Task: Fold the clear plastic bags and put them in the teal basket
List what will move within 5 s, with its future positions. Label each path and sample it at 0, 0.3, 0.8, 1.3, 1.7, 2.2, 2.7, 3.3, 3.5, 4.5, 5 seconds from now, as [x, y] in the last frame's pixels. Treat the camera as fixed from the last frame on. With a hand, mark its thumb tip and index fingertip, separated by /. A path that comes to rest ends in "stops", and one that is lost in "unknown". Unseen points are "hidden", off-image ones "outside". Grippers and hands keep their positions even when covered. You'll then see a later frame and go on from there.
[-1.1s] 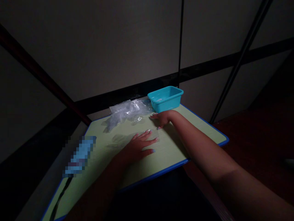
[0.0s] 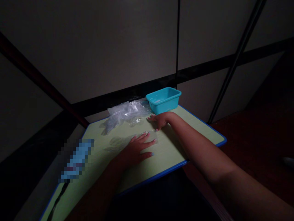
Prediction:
right hand: [159, 134]/[147, 118] [159, 133]/[149, 120] [158, 133]/[150, 117] [153, 131]/[148, 117] [159, 138]/[147, 119] [152, 137]/[147, 118] [161, 135]/[150, 117] [162, 134]/[150, 117] [161, 135]/[150, 117] stops

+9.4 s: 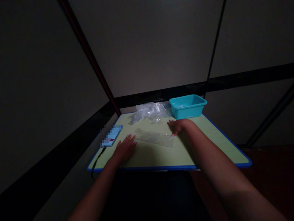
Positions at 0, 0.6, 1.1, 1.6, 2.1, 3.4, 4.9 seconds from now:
clear plastic bag: [154, 138] [152, 137] [153, 137] [152, 137] [147, 137] stops
left hand: [135, 143]/[135, 137] [170, 143]/[169, 134] [150, 137]/[147, 129] [144, 137]/[141, 130] [145, 135]/[143, 127] [140, 134]/[140, 127] [138, 137]/[133, 129]
right hand: [174, 139]/[166, 123] [174, 140]/[167, 123] [173, 138]/[166, 122] [166, 128]/[164, 120] [148, 137]/[146, 128] [150, 135]/[147, 126] [161, 133]/[160, 125]

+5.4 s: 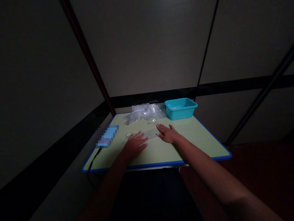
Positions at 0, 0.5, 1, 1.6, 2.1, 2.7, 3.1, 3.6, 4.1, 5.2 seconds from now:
left hand: [146, 144]/[149, 138] [141, 145]/[142, 136] [141, 144]/[141, 137] [142, 144]/[139, 134] [134, 139]/[132, 131] [135, 140]/[135, 134] [136, 140]/[133, 133] [156, 132]/[151, 128] [139, 135]/[133, 129] [139, 135]/[137, 129]
right hand: [157, 134]/[156, 126] [153, 134]/[150, 126] [143, 146]/[139, 136] [153, 145]/[154, 134] [136, 137]/[136, 129] [143, 135]/[144, 128] [154, 131]/[157, 124] [156, 131]/[156, 124] [156, 131]/[156, 124] [139, 134]/[139, 127]

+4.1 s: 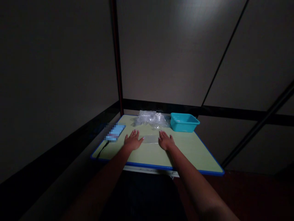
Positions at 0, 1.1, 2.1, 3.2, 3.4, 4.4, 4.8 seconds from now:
left hand: [143, 138]/[139, 131] [143, 138]/[142, 133] [143, 139]/[142, 132] [139, 132]/[137, 132] [138, 134]/[136, 133] [138, 135]/[135, 134] [143, 133]/[141, 134]
right hand: [159, 138]/[160, 131] [144, 137]/[144, 131] [153, 134]/[154, 127] [153, 137]/[149, 131] [152, 138]/[150, 134] [156, 138]/[156, 136] [157, 137]/[157, 137]

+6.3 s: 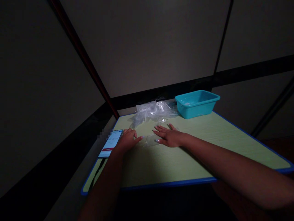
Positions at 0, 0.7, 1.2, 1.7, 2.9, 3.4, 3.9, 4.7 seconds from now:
clear plastic bag: [151, 141] [156, 139] [159, 138] stops
left hand: [142, 137]/[137, 138] [146, 141]/[141, 130] [156, 139]/[154, 128] [164, 146]/[161, 134] [150, 137]/[145, 128] [155, 142]/[150, 129] [162, 141]/[156, 129] [164, 143]/[155, 132]
right hand: [157, 141]/[152, 132] [167, 128]/[168, 125] [171, 126]/[173, 125] [174, 133]/[176, 129] [177, 133]/[177, 131] [177, 135]/[177, 132] [175, 133]/[176, 131] [172, 129]/[170, 126]

